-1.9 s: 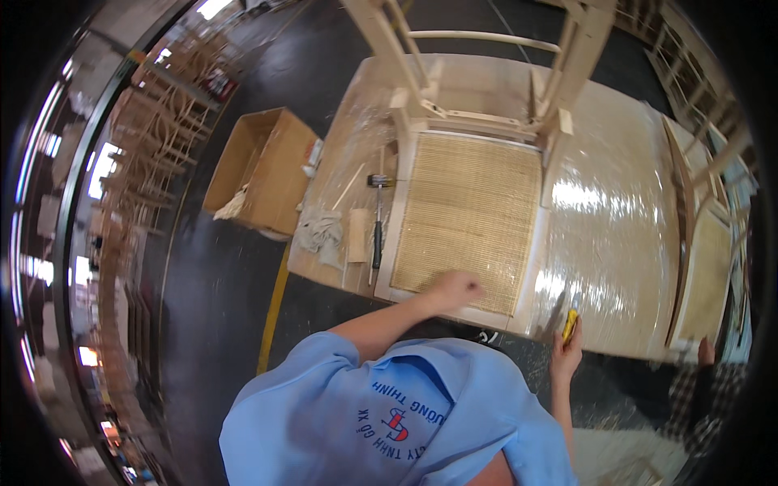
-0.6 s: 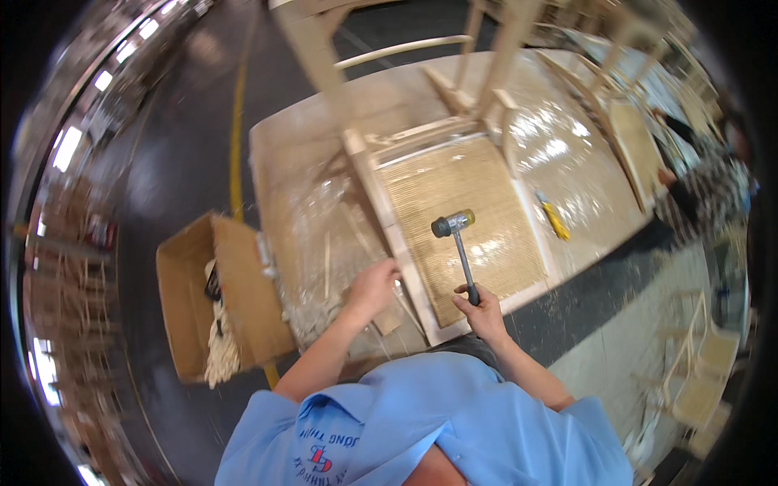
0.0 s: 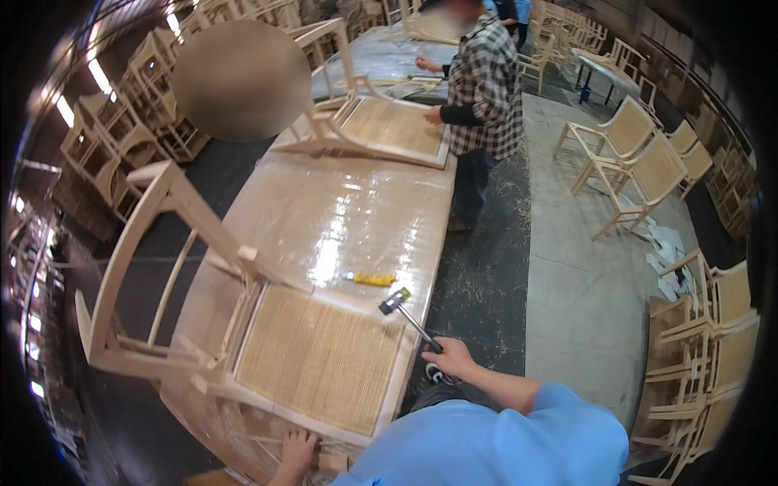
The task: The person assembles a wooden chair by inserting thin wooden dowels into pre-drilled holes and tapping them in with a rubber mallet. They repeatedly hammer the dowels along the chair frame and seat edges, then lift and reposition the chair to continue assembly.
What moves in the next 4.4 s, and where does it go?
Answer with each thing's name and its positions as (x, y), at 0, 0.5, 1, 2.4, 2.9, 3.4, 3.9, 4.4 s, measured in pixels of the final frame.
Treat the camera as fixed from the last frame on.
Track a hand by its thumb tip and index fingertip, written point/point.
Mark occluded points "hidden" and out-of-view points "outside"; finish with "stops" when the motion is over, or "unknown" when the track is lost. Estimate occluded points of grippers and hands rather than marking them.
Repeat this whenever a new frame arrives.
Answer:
rubber mallet: (411, 318) (391, 244) (399, 246) stops
yellow utility knife: (371, 279) (371, 279) (368, 275) (327, 454) stops
long thin wooden strip: (274, 441) hidden hidden (321, 443) (350, 444) (356, 410) (304, 406) (307, 409)
left hand: (321, 440)/(322, 429) (321, 455)/(307, 435) (300, 462)/(287, 456) (329, 458)/(331, 447) (369, 433)/(369, 420) (389, 421)/(402, 412) (338, 421)/(350, 415) (340, 427)/(354, 422)
right hand: (428, 358)/(432, 353) (401, 265)/(406, 260) (371, 283)/(373, 277) (352, 429)/(346, 420) (407, 387)/(402, 387) (444, 414)/(442, 412) (390, 424)/(388, 424) (404, 421)/(403, 417)

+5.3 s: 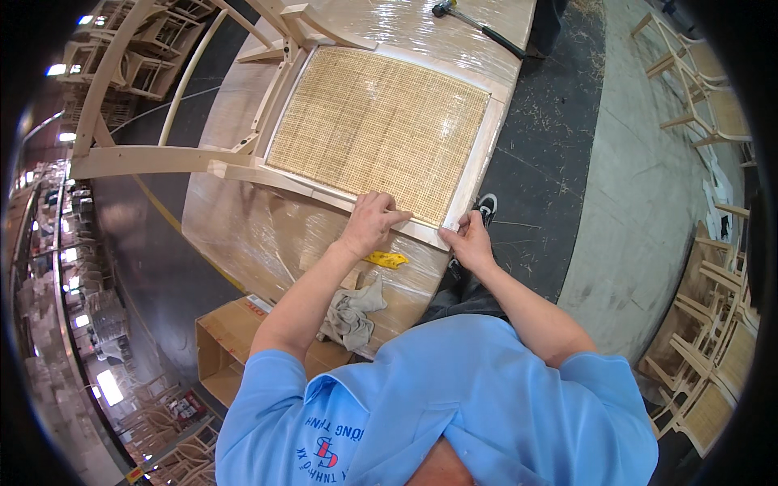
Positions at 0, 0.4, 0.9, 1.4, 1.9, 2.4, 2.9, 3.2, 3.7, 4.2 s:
rubber mallet: (478, 27) (478, 27) (478, 27) (478, 27) (478, 27) (478, 27) (478, 27) (478, 27) (465, 27) (487, 72)
long thin wooden strip: (350, 197) (346, 195) (346, 193) (344, 197) (346, 197) (345, 201) (345, 204) (340, 203) stops
left hand: (392, 222)/(410, 215) (398, 225)/(413, 215) (401, 222)/(407, 212) (387, 217)/(392, 209) (388, 225)/(418, 219) (384, 229)/(414, 221) (385, 236)/(417, 226) (387, 234)/(415, 224) (389, 245)/(410, 232) (379, 230)/(412, 227)
right hand: (439, 230)/(459, 222) (439, 227)/(462, 219) (440, 228)/(462, 221) (436, 229)/(462, 221) (435, 231)/(458, 222) (432, 234)/(453, 224) (430, 233)/(461, 219) (437, 233)/(461, 211) (475, 52)/(485, 40) (493, 102)/(500, 104)

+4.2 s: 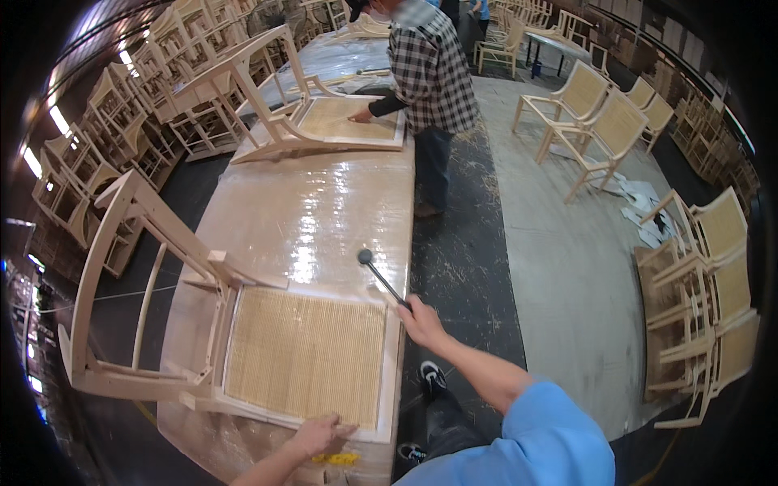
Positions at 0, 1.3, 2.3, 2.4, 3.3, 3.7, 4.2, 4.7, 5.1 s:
rubber mallet: (387, 284) (399, 446) (402, 446) (402, 445) (405, 440) (435, 438) (447, 439) (465, 418) (453, 438)
left hand: (334, 433)/(361, 425) (337, 428)/(362, 418) (335, 426)/(362, 418) (332, 424)/(360, 418) (308, 421)/(337, 413) (304, 423)/(335, 413) (291, 426)/(328, 422) (294, 429)/(326, 420) (311, 428)/(338, 418)
right hand: (400, 306)/(408, 303) (420, 464)/(420, 454) (423, 464)/(422, 452) (421, 464)/(419, 453) (422, 461)/(421, 447) (449, 458)/(449, 445) (465, 455)/(462, 445) (482, 436)/(479, 426) (467, 459)/(467, 449)

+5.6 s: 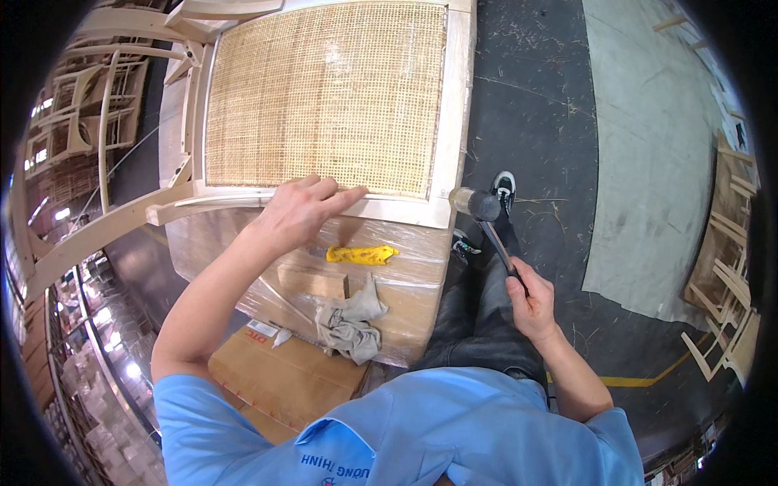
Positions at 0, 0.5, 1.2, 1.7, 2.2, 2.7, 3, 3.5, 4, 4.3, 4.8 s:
rubber mallet: (496, 241) (483, 235) (450, 228) (427, 222) (475, 218) (424, 180) (390, 211) (368, 196) (355, 182) (377, 36) outside
long thin wooden strip: (306, 193) (309, 192) (293, 184) (293, 183) (302, 181) (303, 182) (303, 176) (301, 184) (289, 180) (294, 189) (311, 196)
left hand: (325, 205)/(364, 186) (339, 200)/(339, 192) (343, 199)/(350, 183) (355, 203)/(354, 177) (353, 204)/(354, 177) (349, 200)/(349, 174) (326, 193)/(314, 164) (318, 200)/(306, 169) (294, 193)/(264, 168) (290, 198)/(270, 185) (302, 188)/(293, 200)
right hand: (508, 279)/(510, 261) (499, 274)/(501, 255) (480, 264)/(479, 242) (479, 253)/(475, 231) (482, 245)/(479, 224) (471, 213)/(473, 192) (451, 221)/(445, 201) (426, 217)/(418, 195) (423, 184)/(415, 170) (439, 60)/(427, 45) outside

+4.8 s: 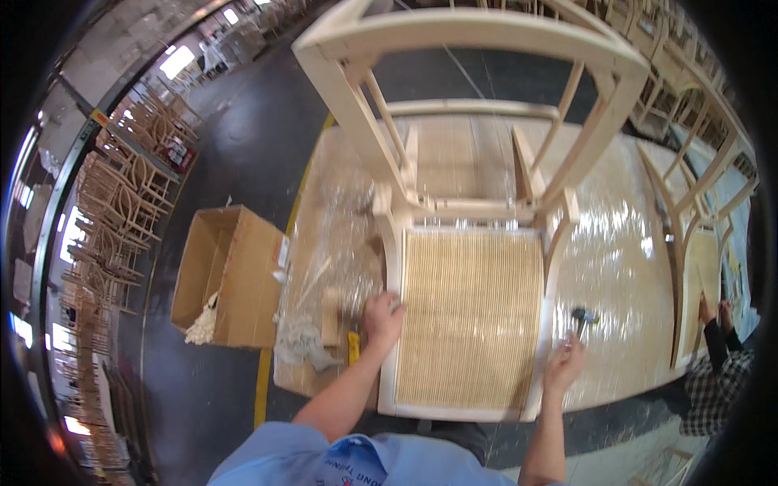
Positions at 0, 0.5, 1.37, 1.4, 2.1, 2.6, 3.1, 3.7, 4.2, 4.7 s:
long thin wooden strip: (402, 310) (416, 300) (421, 268) (423, 268) (429, 264) (428, 271) (420, 277) (432, 279) (425, 276) (411, 296)
left hand: (408, 303)/(399, 294) (418, 306)/(411, 295) (429, 273)/(422, 260) (431, 270)/(423, 258) (431, 260)/(431, 261) (434, 255)/(440, 257) (435, 255)/(439, 267) (442, 252)/(447, 252) (438, 246)/(446, 254) (403, 271)/(404, 262)
right hand: (563, 345)/(569, 335) (428, 246)/(417, 238) (424, 241)/(414, 243) (425, 242)/(417, 243) (435, 242)/(425, 240) (438, 243)/(435, 249) (440, 238)/(427, 238) (448, 235)/(440, 240) (443, 232)/(441, 239) (418, 268)/(421, 265)

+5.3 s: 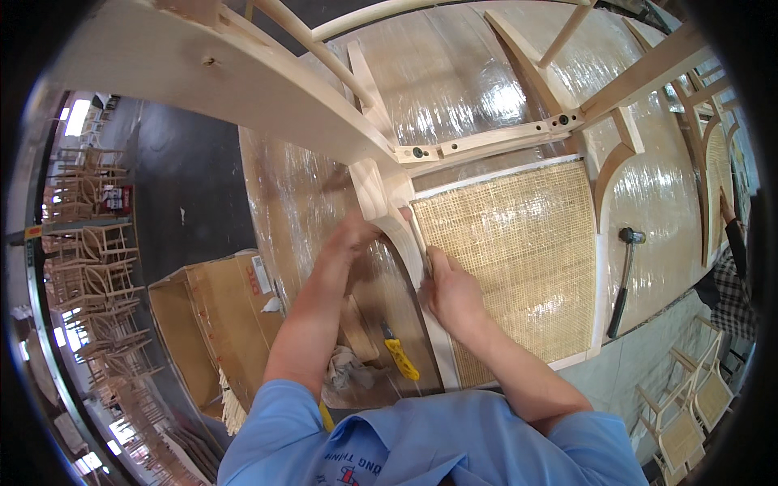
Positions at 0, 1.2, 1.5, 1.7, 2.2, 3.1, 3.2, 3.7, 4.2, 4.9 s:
rubber mallet: (625, 278) (625, 278) (625, 278) (625, 278) (636, 275) (442, 232) (443, 231) (439, 238) (498, 250) (565, 354)
long thin wooden strip: (429, 273) (426, 278) (428, 280) (432, 289) (436, 290) stops
small wooden block: (356, 330) (356, 330) (356, 330) (356, 330) (356, 330) (356, 330) (356, 330) (356, 330) (356, 330) (339, 319)
left hand: (406, 210)/(402, 203) (411, 216)/(395, 191) (410, 211)/(404, 201) (398, 212)/(388, 192) (415, 206)/(410, 190) (427, 213)/(422, 198) (426, 214)/(419, 192) (425, 211)/(420, 195) (386, 206)/(386, 194) (346, 300)/(321, 295)
right hand: (431, 283)/(432, 254) (427, 284)/(422, 254) (448, 270)/(442, 250) (607, 270)/(610, 262) (626, 292)/(630, 290) (478, 253)/(472, 235) (480, 254)/(474, 234) (484, 255)/(477, 235) (522, 277)/(518, 253) (574, 353)/(566, 334)

